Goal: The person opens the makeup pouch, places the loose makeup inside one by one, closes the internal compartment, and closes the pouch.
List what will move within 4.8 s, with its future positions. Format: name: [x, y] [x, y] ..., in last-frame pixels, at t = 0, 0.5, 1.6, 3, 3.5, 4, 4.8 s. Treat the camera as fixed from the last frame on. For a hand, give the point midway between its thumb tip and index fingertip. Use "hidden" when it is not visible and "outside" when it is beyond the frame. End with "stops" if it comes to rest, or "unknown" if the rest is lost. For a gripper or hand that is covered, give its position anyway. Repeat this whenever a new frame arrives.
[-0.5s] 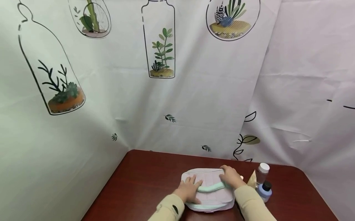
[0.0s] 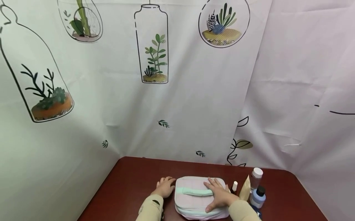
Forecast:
right hand: [203, 199] [201, 199] [201, 197] [202, 193] [209, 208] [209, 218] [202, 209]

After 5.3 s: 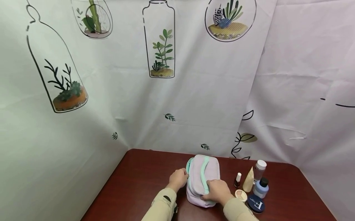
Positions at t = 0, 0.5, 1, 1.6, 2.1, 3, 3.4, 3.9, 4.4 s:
pink makeup pouch with mint lining: [203, 180] [202, 180] [202, 180] [200, 179] [200, 176] [197, 175] [200, 175] stops
left hand: [185, 179] [183, 189] [183, 189] [176, 186] [175, 191] [169, 181] [175, 179] [180, 184] [175, 182]
right hand: [204, 198] [202, 197] [209, 199] [206, 195] [197, 193] [212, 185] [212, 182] [210, 184] [219, 179]

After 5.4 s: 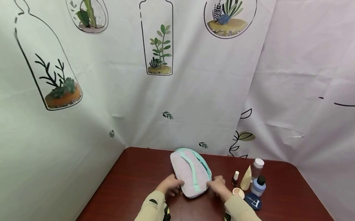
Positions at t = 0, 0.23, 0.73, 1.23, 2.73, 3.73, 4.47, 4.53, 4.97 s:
pink makeup pouch with mint lining: [191, 173] [191, 172] [196, 174] [197, 172] [199, 179] [201, 177] [202, 179] stops
dark nail polish bottle with white cap: [235, 179] [235, 179] [235, 179] [235, 179] [235, 179] hidden [201, 156] [200, 156] [195, 159]
left hand: [180, 188] [183, 199] [172, 183] [181, 190] [176, 166] [179, 154] [182, 157] stops
right hand: [209, 186] [207, 177] [205, 190] unknown

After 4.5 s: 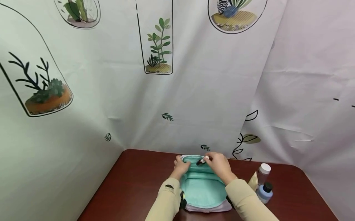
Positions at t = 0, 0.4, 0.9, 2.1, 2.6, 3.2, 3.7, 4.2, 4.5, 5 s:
pink makeup pouch with mint lining: [205, 185] [204, 186] [206, 185] [209, 186] [210, 186] [209, 186] [210, 187] [210, 193] [208, 194] [207, 193]
dark nail polish bottle with white cap: [202, 161] [196, 164] [190, 165] hidden hidden hidden hidden hidden hidden hidden
small round cream jar: [243, 202] [243, 202] [243, 202] [243, 202] [243, 202] [239, 200] [235, 198] [217, 174] [205, 167] [200, 172]
right hand: [202, 160] [198, 162] [193, 169] [253, 165] [240, 200] [239, 203] [232, 199] [208, 177] [201, 169] [197, 175]

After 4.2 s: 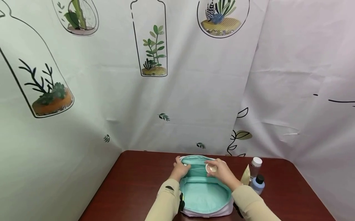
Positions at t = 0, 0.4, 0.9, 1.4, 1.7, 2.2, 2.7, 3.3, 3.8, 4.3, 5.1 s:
small round cream jar: [211, 168] [200, 162] [196, 167] [195, 172] stops
round navy compact: [252, 201] [252, 201] [252, 201] [252, 201] [252, 201] [252, 201] [251, 198] [233, 189] [213, 164] [204, 163] [208, 169]
right hand: [203, 171] [197, 164] [193, 170] [195, 175] [198, 172] unknown

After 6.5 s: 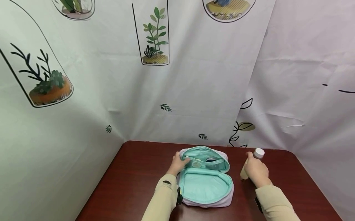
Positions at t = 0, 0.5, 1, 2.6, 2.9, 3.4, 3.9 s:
pale yellow cosmetic tube: [245, 170] [234, 162] [203, 172] [201, 177] stops
right hand: [248, 161] [235, 156] [207, 170] unknown

